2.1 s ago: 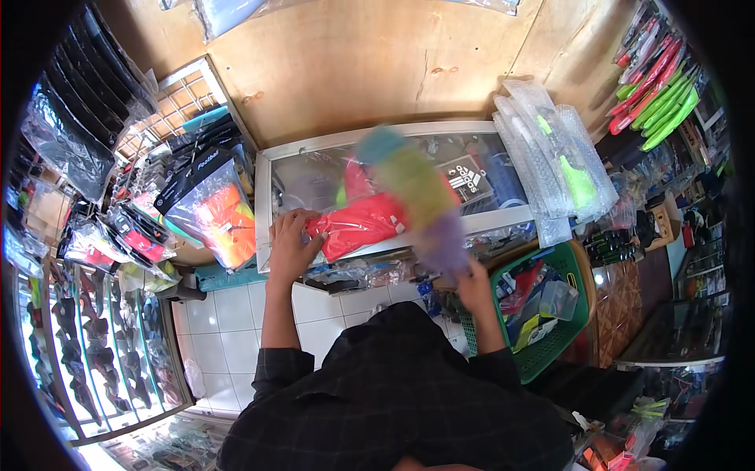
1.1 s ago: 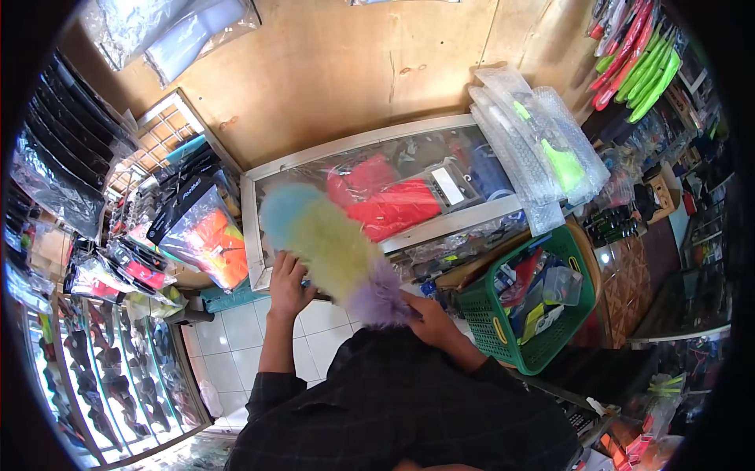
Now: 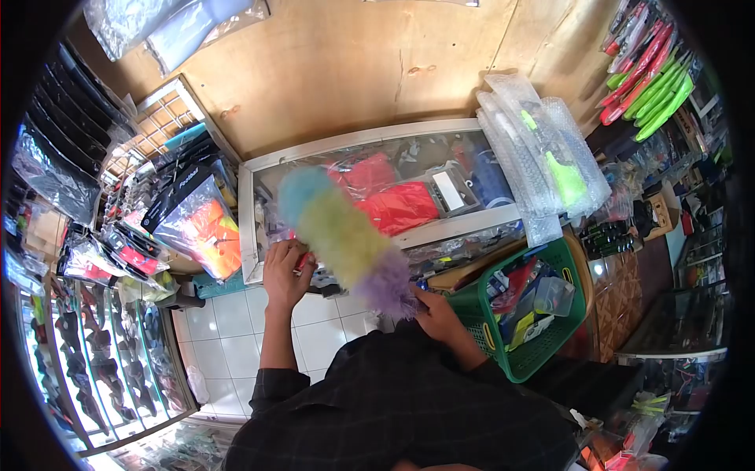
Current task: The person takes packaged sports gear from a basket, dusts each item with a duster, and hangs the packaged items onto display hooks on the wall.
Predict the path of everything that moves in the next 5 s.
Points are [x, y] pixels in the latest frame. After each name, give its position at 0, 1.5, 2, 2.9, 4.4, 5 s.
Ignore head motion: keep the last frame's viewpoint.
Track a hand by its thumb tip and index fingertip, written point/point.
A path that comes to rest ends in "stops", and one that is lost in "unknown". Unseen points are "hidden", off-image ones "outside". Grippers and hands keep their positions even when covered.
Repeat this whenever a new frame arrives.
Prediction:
multicolored fluffy duster: [344, 239] [489, 151] stops
red Adidas sock pack: [395, 210] [571, 260] [680, 265] [676, 91] [670, 133] [670, 133]
left hand: [309, 258]/[308, 250] [526, 286]/[541, 237] [662, 203]/[659, 195] unknown
right hand: [418, 303]/[412, 282] [560, 270]/[579, 230] [671, 231]/[687, 216] unknown

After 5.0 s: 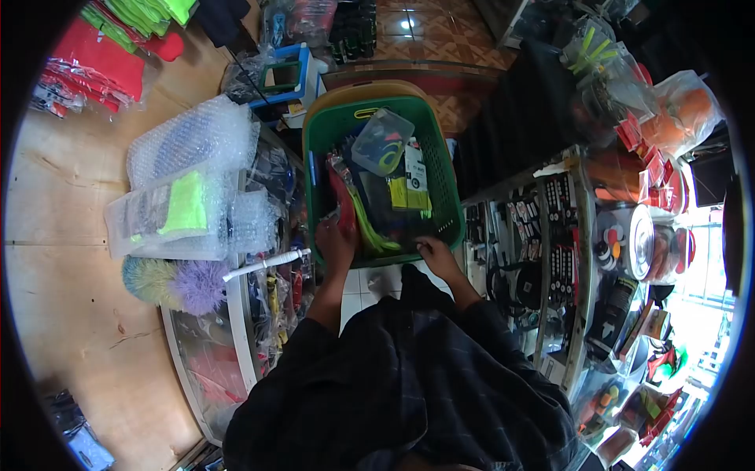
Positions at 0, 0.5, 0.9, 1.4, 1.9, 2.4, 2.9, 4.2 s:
multicolored fluffy duster: [171, 284] [171, 284] [171, 284] [171, 284] [171, 284] [171, 284] [171, 284] [236, 432]
red Indonesia sock pack: [342, 206] [352, 197] [356, 196] [389, 204] [363, 214] [310, 315] outside outside
left hand: [351, 230]/[341, 215] [352, 226]/[347, 224] [346, 232]/[346, 229] [388, 272]/[390, 258] [341, 317]/[340, 304] [326, 379]/[302, 363] [246, 465]/[235, 460] [246, 437]/[226, 440]
right hand: [419, 245]/[416, 238] [417, 229]/[413, 226] [414, 227]/[410, 226] [379, 206]/[364, 225] [375, 175]/[367, 167] [382, 203]/[358, 189] [225, 355]/[222, 342] [289, 418]/[266, 408]

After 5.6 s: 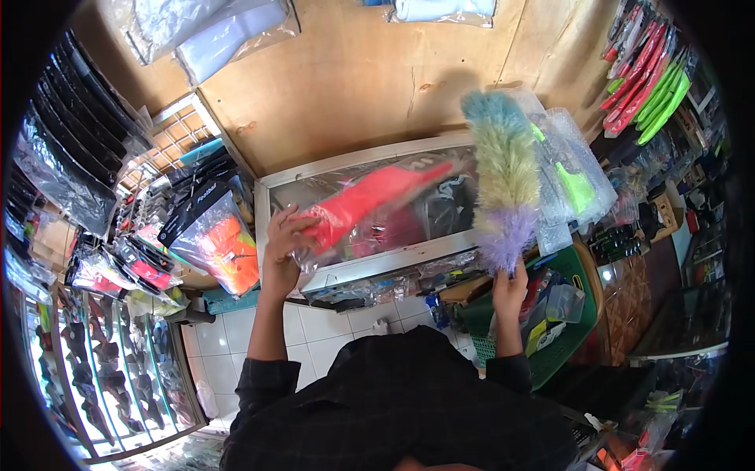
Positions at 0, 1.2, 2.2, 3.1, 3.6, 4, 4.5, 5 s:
multicolored fluffy duster: [505, 177] [403, 214] [488, 149] [501, 166] stops
red Indonesia sock pack: [372, 197] [367, 214] [359, 217] [622, 195] [666, 113] [649, 84] [649, 72] [642, 103]
left hand: [308, 253]/[317, 245] [295, 274]/[315, 264] [424, 203]/[419, 162] [653, 187]/[652, 148] unknown
right hand: [502, 266]/[505, 251] [454, 283]/[450, 268] [511, 222]/[518, 194] [656, 197]/[674, 177] unknown

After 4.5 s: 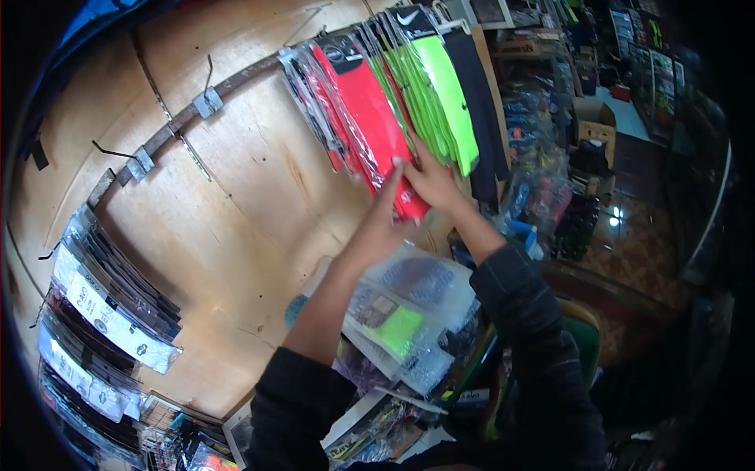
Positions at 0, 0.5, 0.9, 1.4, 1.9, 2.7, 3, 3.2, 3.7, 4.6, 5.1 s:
multicolored fluffy duster: [352, 361] [352, 361] [352, 361] [352, 361] [352, 361] [352, 361] [352, 361] [352, 361] [352, 361] [334, 343] [279, 443]
red Indonesia sock pack: [368, 124] [390, 150] stops
red Indonesia sock pack: hidden [495, 390] [495, 390] [495, 390] [493, 394] [532, 430] [510, 438] [459, 453] [327, 454] [283, 433] [286, 432]
left hand: [415, 220]/[399, 166] [461, 438]/[478, 415] [475, 466]/[482, 459] [494, 409]/[493, 400] [482, 414]/[491, 402] outside/[520, 458] outside/[471, 464] outside/[406, 463] outside [247, 457]/[234, 447] [251, 460]/[238, 449]
right hand: [397, 160]/[409, 130] [526, 391]/[523, 385] [513, 465]/[513, 459] [540, 445]/[541, 439] [527, 440]/[528, 436] [536, 415]/[519, 416] [551, 406]/[539, 400] [515, 419]/[512, 405] [360, 423]/[362, 409] [373, 381]/[372, 364] outside

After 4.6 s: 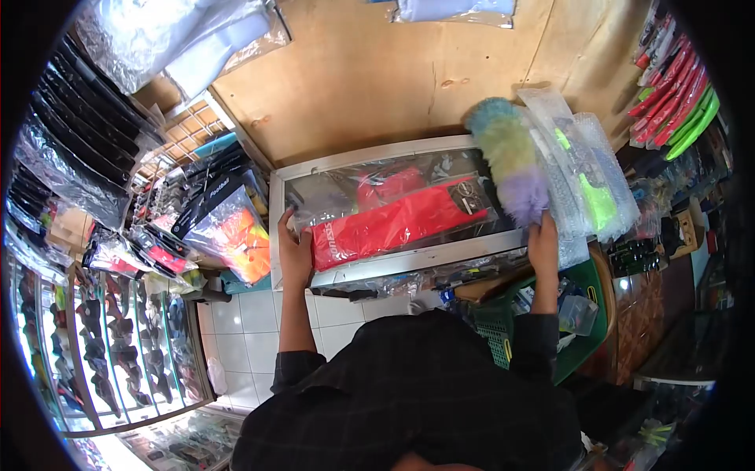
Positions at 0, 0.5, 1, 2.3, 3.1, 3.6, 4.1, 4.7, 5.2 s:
multicolored fluffy duster: [511, 159] [378, 232] [465, 219] [529, 181] [355, 250] [355, 249] [419, 231] [514, 165] [543, 186]
red Indonesia sock pack: [399, 221] [407, 221] [389, 227] [414, 208] [399, 198] [398, 200] [385, 221] [382, 219] [513, 240]
left hand: [307, 233]/[292, 211] [309, 240]/[296, 216] [308, 236]/[295, 214] [337, 221]/[337, 209] [327, 259]/[333, 236] [325, 261]/[334, 243] [309, 275]/[324, 259] [445, 227]/[445, 178] [556, 256]/[550, 188]
right hand: [532, 225]/[540, 209] [409, 313]/[408, 295] [461, 299]/[462, 283] [531, 258]/[531, 249] [421, 310]/[409, 293] [430, 300]/[425, 286] [467, 309]/[465, 286] [528, 232]/[538, 205] [604, 272]/[624, 234]

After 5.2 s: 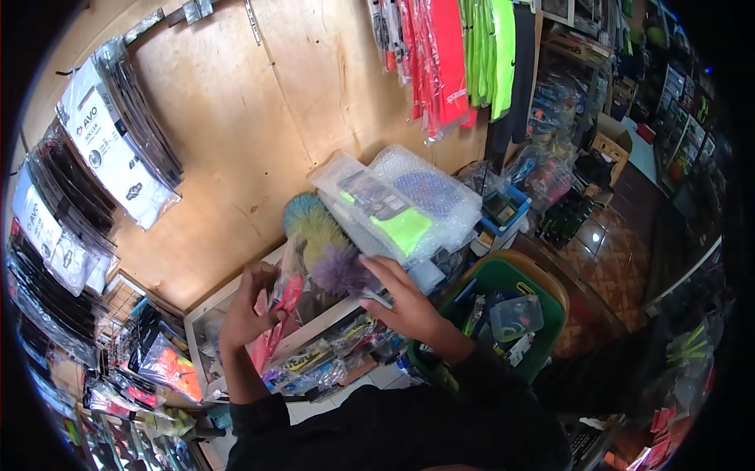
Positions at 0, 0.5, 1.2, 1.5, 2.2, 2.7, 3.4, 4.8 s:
red Indonesia sock pack: [278, 316] [459, 119] [459, 54] [453, 75] [453, 96] stops
blue Asics gear package: hidden hidden hidden hidden hidden [454, 320] [450, 324] [335, 397]
left hand: [290, 315]/[273, 268] [450, 53]/[408, 4] outside [459, 63]/[447, 22] [451, 382]/[454, 373] [449, 335]/[448, 331] [447, 342]/[441, 341] [268, 395]/[279, 388]
right hand: [364, 303]/[365, 259] [473, 64]/[492, 32] outside [465, 53]/[474, 44] [477, 393]/[477, 388] [475, 421]/[477, 415] [499, 411]/[496, 408] [385, 360]/[381, 361]

